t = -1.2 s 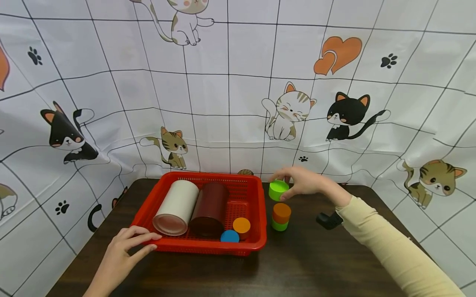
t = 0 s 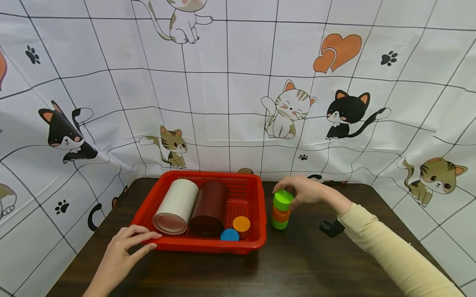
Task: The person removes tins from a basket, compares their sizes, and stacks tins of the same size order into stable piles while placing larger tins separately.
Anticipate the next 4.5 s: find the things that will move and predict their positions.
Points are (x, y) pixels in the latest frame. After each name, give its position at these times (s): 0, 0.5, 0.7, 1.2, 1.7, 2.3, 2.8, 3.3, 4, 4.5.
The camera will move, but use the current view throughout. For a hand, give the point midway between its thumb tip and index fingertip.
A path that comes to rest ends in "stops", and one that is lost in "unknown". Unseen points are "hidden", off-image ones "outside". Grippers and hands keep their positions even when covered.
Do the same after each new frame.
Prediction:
right hand: (278, 200) (278, 203) (279, 204) (279, 204) (279, 204) (278, 204) (277, 204) (267, 196) (239, 202) (234, 215)

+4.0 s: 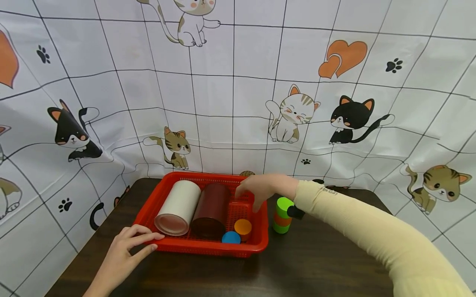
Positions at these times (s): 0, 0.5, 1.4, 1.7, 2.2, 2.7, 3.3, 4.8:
small orange tin: (242, 229) (242, 229) (242, 229) (242, 229) (243, 226) (243, 224) (243, 223) (235, 210)
right hand: (242, 204) (237, 217) (235, 221) (236, 224) (235, 222) (234, 219) (237, 223) (232, 213)

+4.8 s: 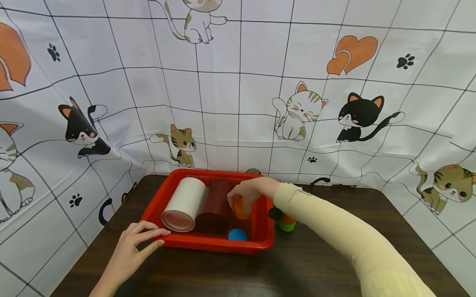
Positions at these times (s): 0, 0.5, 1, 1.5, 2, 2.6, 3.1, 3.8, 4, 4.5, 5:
small orange tin: (241, 208) (237, 202) (237, 201) (239, 202) (244, 201) (264, 193) (284, 192) (294, 193) stops
right hand: (237, 211) (234, 203) (233, 201) (234, 202) (240, 201) (260, 192) (279, 189) (288, 191) stops

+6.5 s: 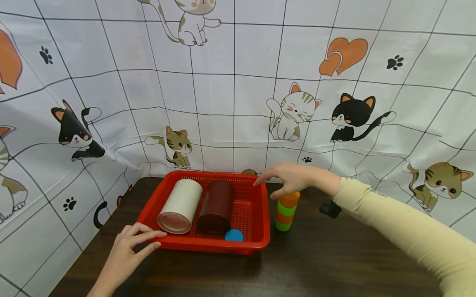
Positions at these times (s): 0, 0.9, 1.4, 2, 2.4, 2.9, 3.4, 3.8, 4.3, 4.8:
small blue tin: (234, 236) (234, 236) (234, 236) (234, 236) (234, 235) (235, 225) (236, 208) (238, 204) (242, 197) (249, 189)
right hand: (260, 191) (230, 222) (230, 235) (230, 242) (232, 241) (233, 231) (233, 214) (234, 205) (236, 197) (244, 188)

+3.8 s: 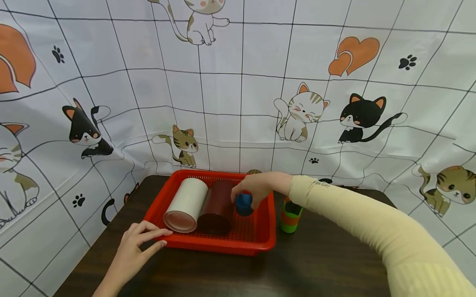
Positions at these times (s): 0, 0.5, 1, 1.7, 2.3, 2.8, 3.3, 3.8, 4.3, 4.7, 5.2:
small blue tin: (244, 204) (248, 198) (256, 189) (275, 180) (295, 182) (299, 184) (299, 186) stops
right hand: (239, 205) (242, 198) (250, 188) (270, 179) (288, 180) (293, 182) (293, 184) stops

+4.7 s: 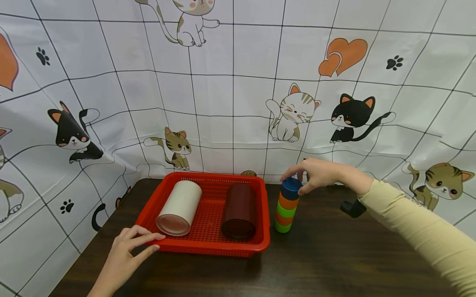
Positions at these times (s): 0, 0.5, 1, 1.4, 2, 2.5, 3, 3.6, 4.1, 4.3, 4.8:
large dark red tin: (239, 212) (239, 212) (239, 212) (239, 212) (239, 212) (239, 212) (239, 212) (239, 212) (232, 218) (229, 217) (220, 218)
right hand: (286, 186) (286, 187) (286, 187) (285, 186) (284, 183) (266, 183) (246, 196) (234, 212) (232, 224) (230, 225) (221, 226)

